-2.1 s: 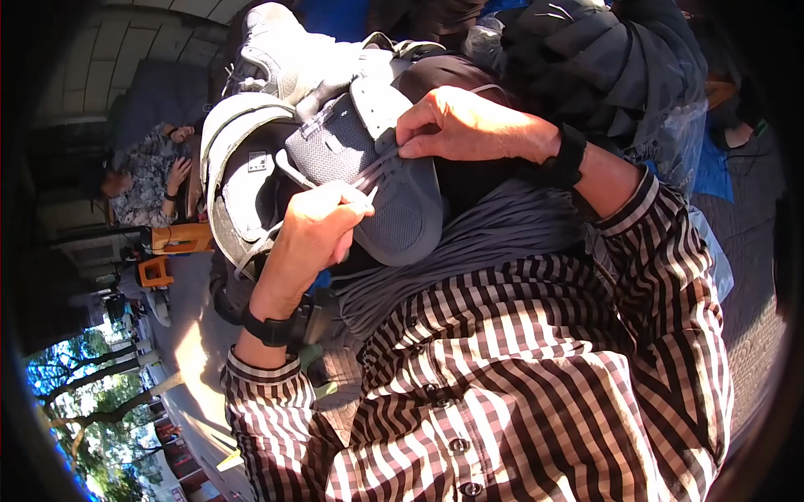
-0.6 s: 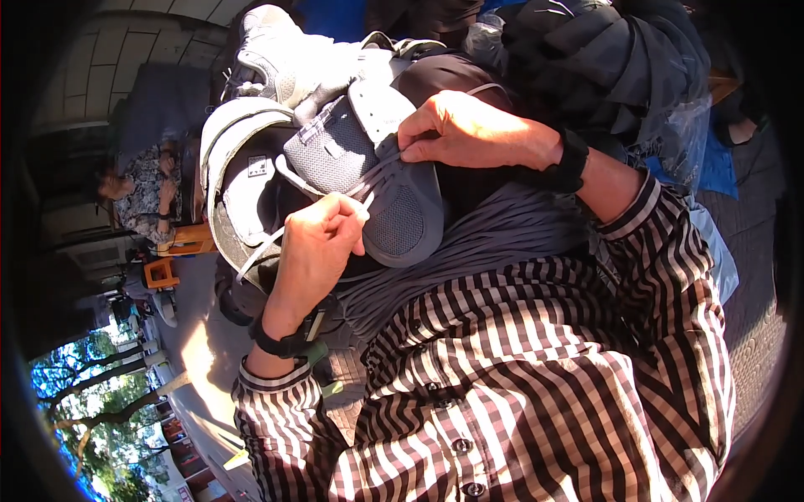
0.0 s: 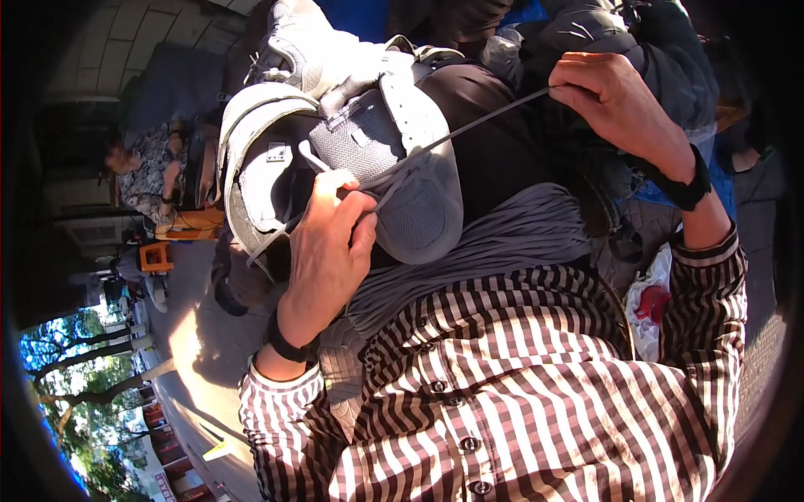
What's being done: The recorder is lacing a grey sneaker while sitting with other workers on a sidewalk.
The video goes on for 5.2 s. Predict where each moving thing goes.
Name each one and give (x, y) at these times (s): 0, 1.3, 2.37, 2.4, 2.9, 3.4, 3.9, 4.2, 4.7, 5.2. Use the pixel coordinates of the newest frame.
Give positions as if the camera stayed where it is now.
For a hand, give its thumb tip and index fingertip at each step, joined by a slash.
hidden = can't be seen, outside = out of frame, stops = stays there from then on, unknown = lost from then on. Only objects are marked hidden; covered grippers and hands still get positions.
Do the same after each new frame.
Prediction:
grey shoelace: (402, 169) (392, 173) (387, 173) (387, 171) (384, 177) (390, 175) (404, 167) stops
left hand: (366, 213)/(369, 201) (337, 208)/(332, 189) (280, 267)/(279, 251) (273, 274)/(272, 260) (242, 315)/(240, 314) (250, 324)/(249, 325) (276, 326)/(276, 325) (287, 323)/(287, 323) (296, 329)/(296, 327) (303, 336)/(296, 331)
right hand: (557, 90)/(568, 84) (489, 136)/(469, 107) (574, 91)/(575, 88) (582, 90)/(584, 87) (696, 105)/(689, 91) (715, 121)/(709, 104) (502, 129)/(483, 124) (443, 130)/(436, 124) (444, 144)/(438, 137) (444, 145)/(434, 140)

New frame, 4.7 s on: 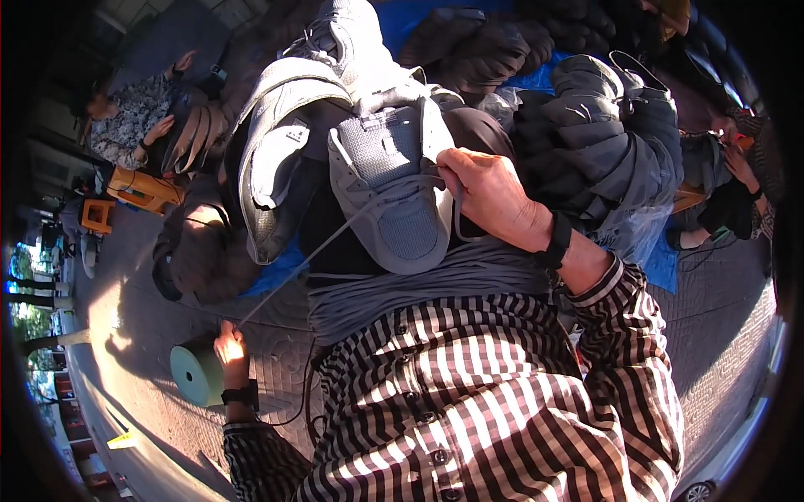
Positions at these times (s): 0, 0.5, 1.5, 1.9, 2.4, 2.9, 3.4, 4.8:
left hand: (233, 329)/(232, 327) (238, 338)/(231, 331) (351, 195)/(350, 190) (349, 194)/(354, 184) (354, 184)/(363, 167) (327, 202)/(347, 169) (342, 207)/(365, 160) (344, 188)/(347, 184)
right hand: (446, 174)/(444, 166) (446, 175)/(441, 168) (445, 164)/(445, 163) (441, 166)/(443, 161) (444, 176)/(423, 153) (471, 143)/(463, 134) (438, 176)/(430, 156) (444, 163)/(443, 160)

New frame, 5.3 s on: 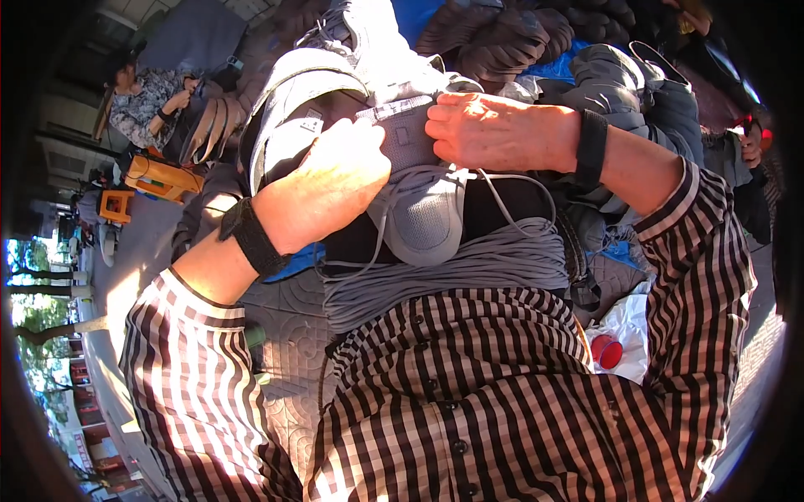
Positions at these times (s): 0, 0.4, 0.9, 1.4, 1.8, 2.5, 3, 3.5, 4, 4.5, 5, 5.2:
grey mesh sneaker: (416, 173) (413, 174) (414, 175) (408, 179) (410, 176) (437, 164) (411, 175) (411, 177) (408, 178) stops
grey shoelace: (415, 177) (412, 177) (408, 178) (398, 186) (396, 187) (437, 159) (420, 181) (417, 168) (408, 173) (403, 173) (399, 175) (406, 172)
left hand: (362, 179)/(362, 180) (356, 173)/(356, 170) (365, 174)/(362, 168) (359, 173)/(363, 166) (386, 146)/(384, 153) (423, 134)/(411, 123) (405, 182)/(397, 181) (379, 173)/(372, 180) (346, 209)/(338, 213) (283, 233)/(281, 244) (241, 175)/(242, 171) (313, 192)/(311, 165)
right hand: (462, 149)/(464, 144) (449, 158)/(452, 146) (448, 161)/(455, 156) (411, 146)/(417, 144) (417, 176)/(412, 164) (404, 303)/(394, 294) (456, 207)/(449, 191) (471, 162)/(470, 157) (463, 155)/(469, 153) (440, 171)/(455, 170) (465, 142)/(467, 140) (451, 152)/(445, 135)

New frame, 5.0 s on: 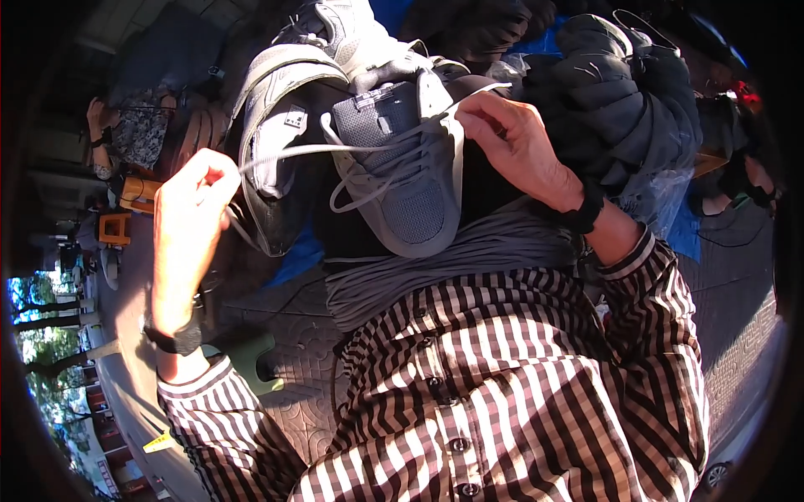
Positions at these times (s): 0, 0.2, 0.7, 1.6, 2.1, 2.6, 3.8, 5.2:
grey shoelace: (397, 161) (404, 157) (416, 161) (414, 154) (411, 150) (408, 150) stops
left hand: (232, 176)/(232, 172) (306, 185)/(302, 158) (378, 184)/(375, 185) (371, 189)/(369, 175) (371, 170)/(374, 137) (371, 150)/(370, 137) (311, 163)/(307, 171) (358, 161)/(353, 135)
right hand: (464, 122)/(465, 120) (450, 133)/(443, 116) (431, 134)/(432, 125) (526, 103)/(529, 98) (560, 73)/(564, 70) (539, 106)/(527, 80) (514, 118)/(495, 95) (527, 109)/(523, 101)

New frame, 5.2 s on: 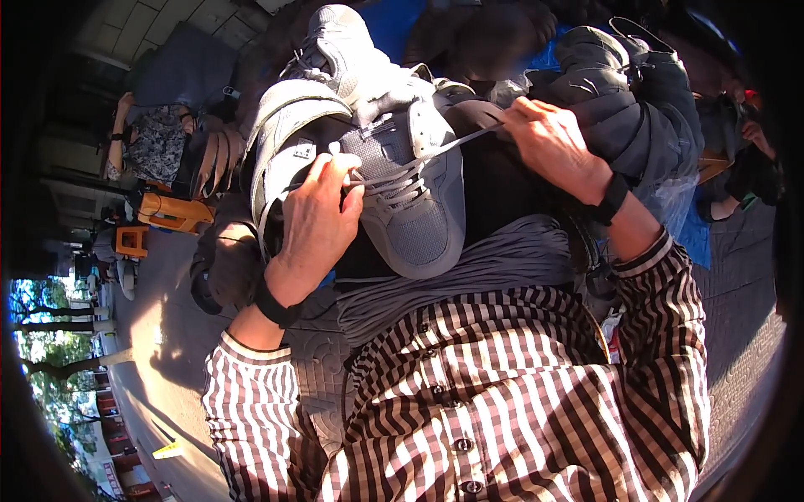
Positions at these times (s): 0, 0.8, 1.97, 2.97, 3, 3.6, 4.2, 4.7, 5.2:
left hand: (360, 189)/(355, 166) (289, 215)/(286, 205) (264, 304)/(269, 301) (276, 301)/(271, 304) (276, 303)/(272, 304) (289, 309)/(286, 304) (348, 189)/(352, 183) (354, 186)/(356, 179) (357, 188)/(357, 173)
right hand: (518, 130)/(513, 123) (637, 120)/(633, 111) (472, 149)/(468, 137) (439, 146)/(443, 142) (439, 146)/(441, 143) (441, 146)/(445, 139) (438, 147)/(442, 141) stops

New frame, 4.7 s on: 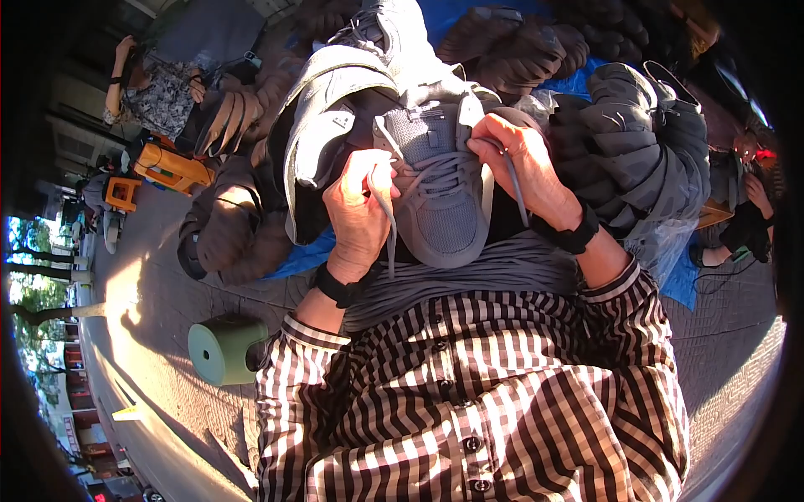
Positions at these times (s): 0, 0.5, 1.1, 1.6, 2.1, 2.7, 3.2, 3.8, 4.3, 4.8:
grey mesh sneaker: (436, 177) (433, 177) (430, 175) (424, 180) (397, 186) (402, 181) (429, 187) (469, 211) (469, 211) (445, 172)
grey shoelace: (436, 171) (433, 171) (423, 170) (414, 171) (398, 174) (393, 173) (418, 180) (378, 240) (445, 165) (433, 166)
left hand: (389, 166)/(388, 160) (389, 170)/(393, 154) (352, 167)/(357, 150) (359, 161)/(365, 152) (362, 163)/(376, 158) (362, 165)/(361, 151) (377, 158)/(383, 145) (628, 126)/(607, 133) (455, 107)/(444, 102) (403, 207)/(395, 201)
right hand: (473, 146)/(480, 141) (472, 146)/(478, 143) (454, 153)/(454, 130) (416, 144)/(414, 136) (406, 143)/(404, 133) (394, 154)/(377, 133) (413, 154)/(415, 148) (318, 325)/(320, 309) (422, 299)/(412, 280) (493, 185)/(478, 169)

